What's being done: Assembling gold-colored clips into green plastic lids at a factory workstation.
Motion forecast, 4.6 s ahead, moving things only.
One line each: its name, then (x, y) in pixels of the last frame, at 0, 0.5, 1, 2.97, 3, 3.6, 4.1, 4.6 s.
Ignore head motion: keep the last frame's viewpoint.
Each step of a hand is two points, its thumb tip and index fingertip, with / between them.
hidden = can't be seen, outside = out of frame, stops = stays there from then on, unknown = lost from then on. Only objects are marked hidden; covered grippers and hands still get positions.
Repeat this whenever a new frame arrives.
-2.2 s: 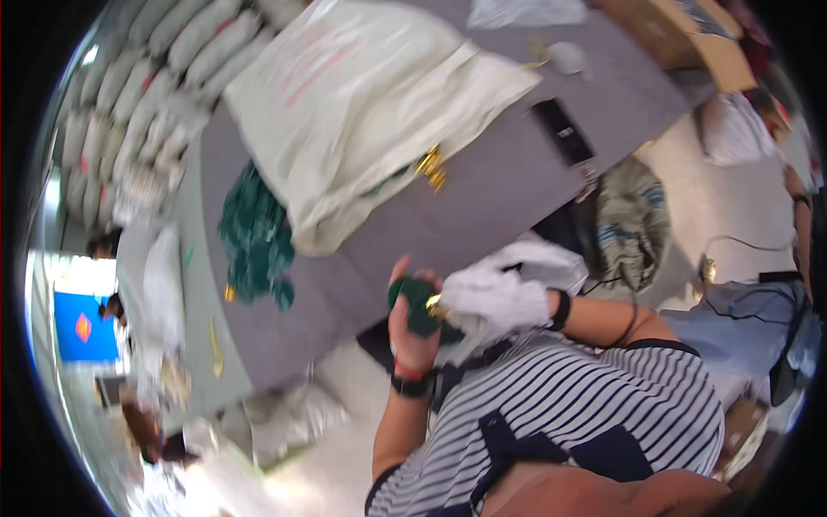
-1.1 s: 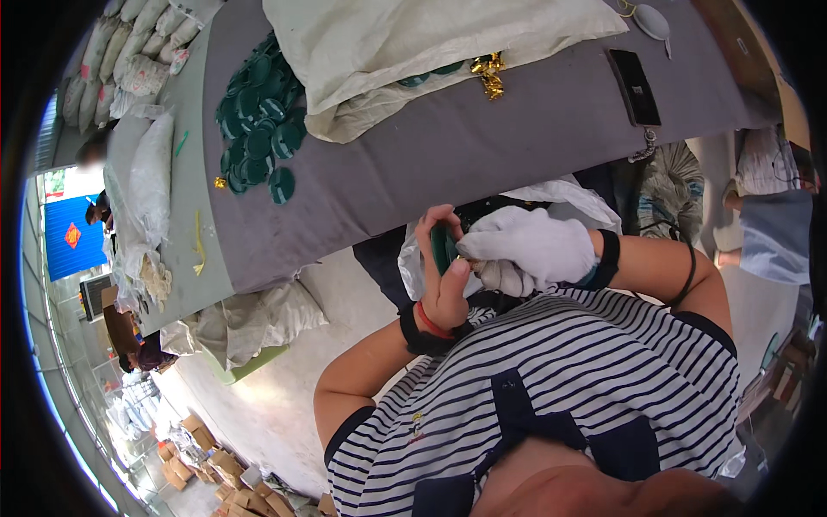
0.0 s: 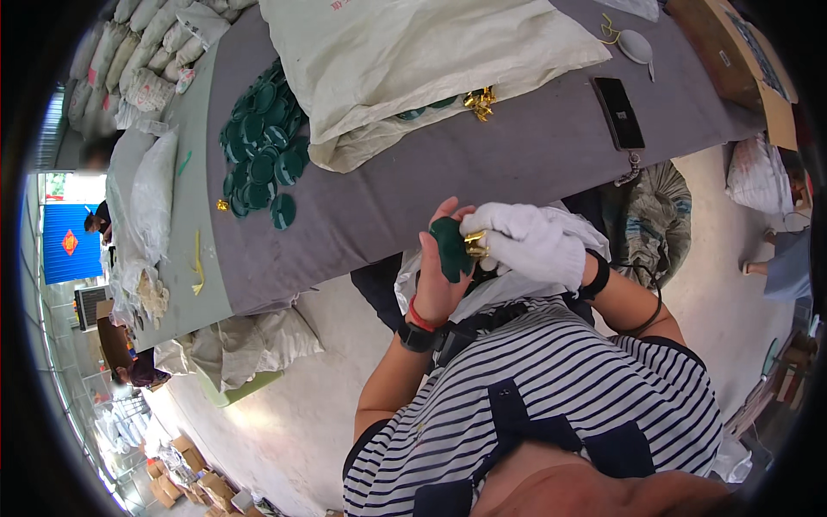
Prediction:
green plastic lid: (450, 247) (456, 279) (454, 269) hidden hidden hidden hidden hidden
gold clip: (474, 243) (471, 284) (474, 276) hidden hidden hidden hidden hidden
bunch of green plastic lids: hidden hidden hidden (263, 170) (270, 164) hidden hidden (398, 209)
left hand: (417, 230)/(458, 198) (424, 244)/(475, 231) (464, 299)/(443, 218) (262, 177)/(238, 186) (266, 176)/(241, 184) (299, 147)/(284, 139) (308, 153)/(291, 140) (324, 182)/(306, 163)
right hand: (491, 236)/(473, 230) (498, 277)/(474, 261) (484, 290)/(478, 270) (501, 186)/(515, 163) stops

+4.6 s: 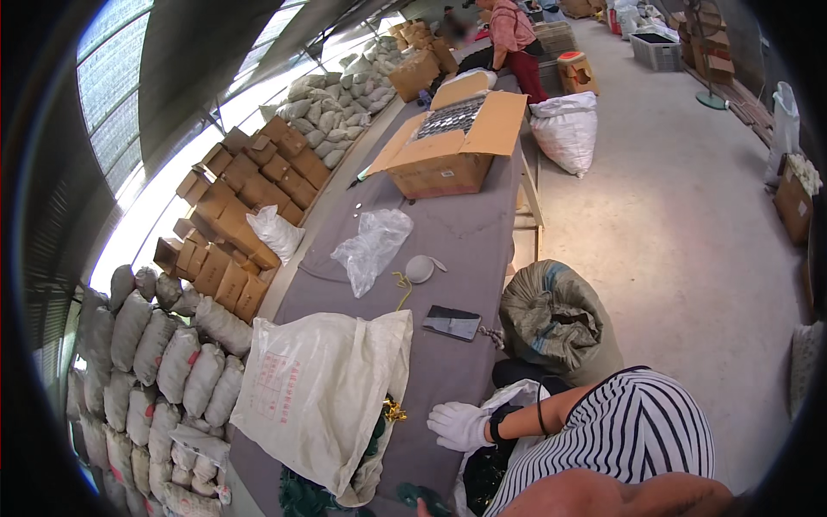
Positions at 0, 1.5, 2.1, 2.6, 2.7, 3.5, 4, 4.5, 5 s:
bunch of green plastic lids: (423, 499) (436, 480) (444, 478) (442, 477) (442, 478) (442, 463) (455, 487) (435, 487) (426, 488)
left hand: (364, 515)/(350, 513) (401, 498)/(391, 493) (414, 489)/(406, 482) (420, 476)/(413, 469) (421, 470)/(413, 463) (452, 470)/(441, 467) (446, 489)/(444, 483) (435, 490)/(434, 481) (426, 494)/(425, 485)
right hand: (445, 438)/(437, 422) (448, 439)/(442, 426) (448, 439)/(444, 426) (447, 440)/(440, 424) (447, 440)/(440, 424) (446, 447)/(440, 443) (453, 441)/(447, 438) (476, 497)/(456, 499) (473, 493)/(455, 498)

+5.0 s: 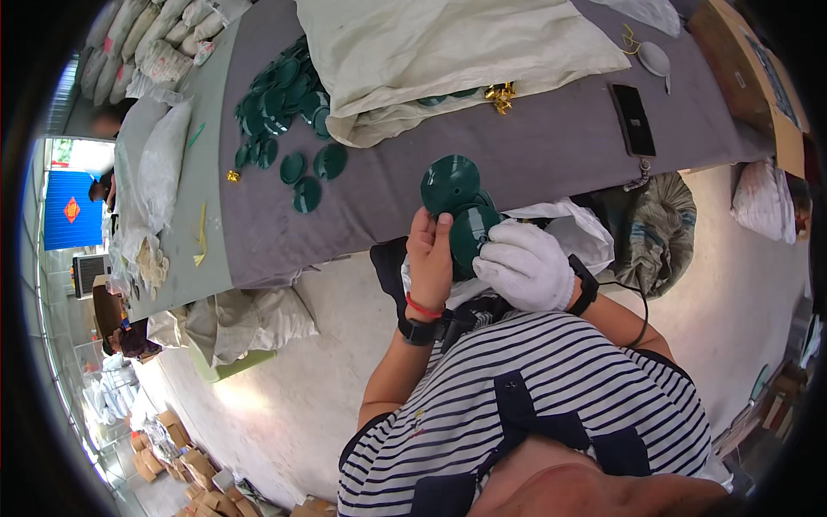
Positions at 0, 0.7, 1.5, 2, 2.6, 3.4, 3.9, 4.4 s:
bunch of green plastic lids: (461, 211) (446, 215) (379, 250) (372, 250) (410, 247) (443, 213) (443, 209) (441, 225)
green plastic lid: hidden hidden (400, 247) (327, 113) (318, 131) stops
left hand: (449, 213)/(454, 199) (432, 219)/(434, 202) (379, 253)/(379, 243) (363, 262)/(361, 251) (391, 244)/(389, 230) (430, 237)/(432, 226) (399, 214)/(415, 207) (361, 231)/(381, 211)
right hand: (500, 278)/(486, 266) (488, 270)/(480, 250) (393, 241)/(384, 224) (335, 136)/(333, 139) (428, 192)/(410, 188) (472, 199)/(449, 200) (467, 203)/(464, 206) (463, 206)/(457, 215)

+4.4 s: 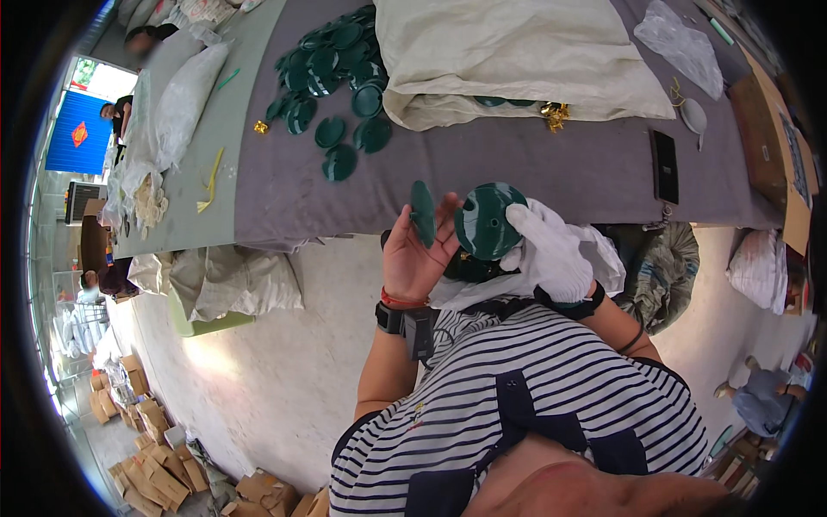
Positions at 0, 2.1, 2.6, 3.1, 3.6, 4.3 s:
bunch of green plastic lids: (490, 221) (433, 174) (420, 174) hidden hidden (444, 189)
left hand: (403, 209)/(431, 194) (425, 201)/(429, 192) (423, 184)/(422, 164) (454, 154)/(452, 134) (473, 134)/(473, 118) (446, 187)/(455, 180)
right hand: (518, 207)/(505, 215) (475, 184)/(468, 202) (472, 107)/(474, 100) (467, 99)/(476, 89) (490, 137)/(501, 97) (498, 176)/(509, 137)

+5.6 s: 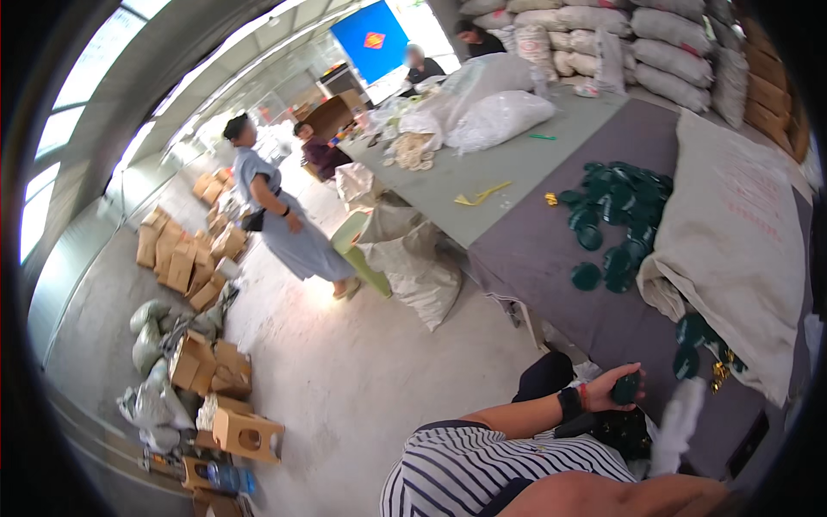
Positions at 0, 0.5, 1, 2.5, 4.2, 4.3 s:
bunch of green plastic lids: (627, 388) (620, 366) (620, 358) (625, 359) (592, 395) (586, 401)
handful of green plastic lids: (689, 346) (689, 346) (689, 346) (701, 344) (618, 392) (610, 396)
left hand: (639, 364)/(647, 373) (627, 343)/(639, 354) (610, 330)/(632, 343) (622, 337)/(645, 343) (612, 371)/(620, 386) (606, 381)/(614, 396)

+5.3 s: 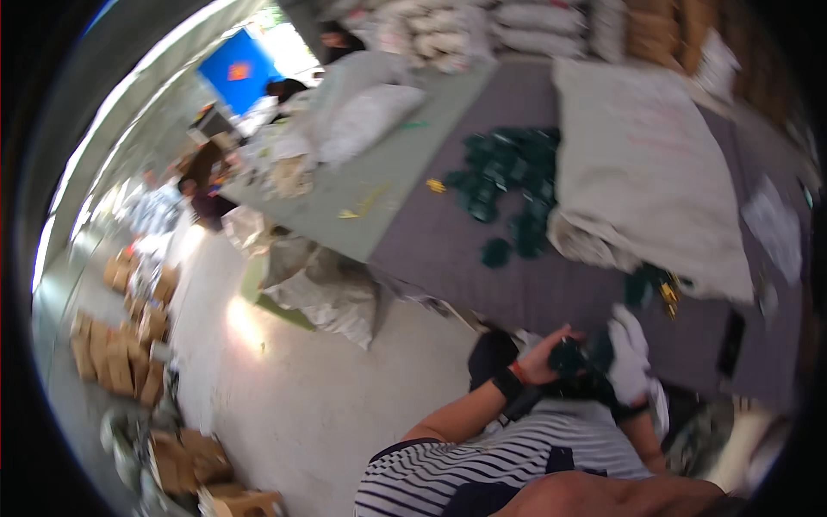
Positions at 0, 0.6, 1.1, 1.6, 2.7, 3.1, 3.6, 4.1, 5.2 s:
bunch of green plastic lids: (567, 358) (548, 356) (552, 342) (585, 365) (587, 372) (589, 370) (591, 368) (552, 335) (570, 361)
stack of green plastic lids: (643, 284) (644, 278) (636, 299) (632, 349) (631, 351) (629, 348) (613, 358) (641, 348) (593, 350)
left hand: (568, 326)/(588, 336) (533, 337)/(566, 327) (537, 322)/(575, 313) (575, 340)/(605, 340) (579, 332)/(618, 352) unknown
right hand: (611, 339)/(618, 319) (630, 290)/(656, 266) (638, 301)/(650, 283) (612, 369)/(628, 327) (616, 369)/(626, 338) (627, 350)/(622, 333) (603, 375)/(612, 338) (663, 346)/(660, 326) (591, 360)/(594, 341)

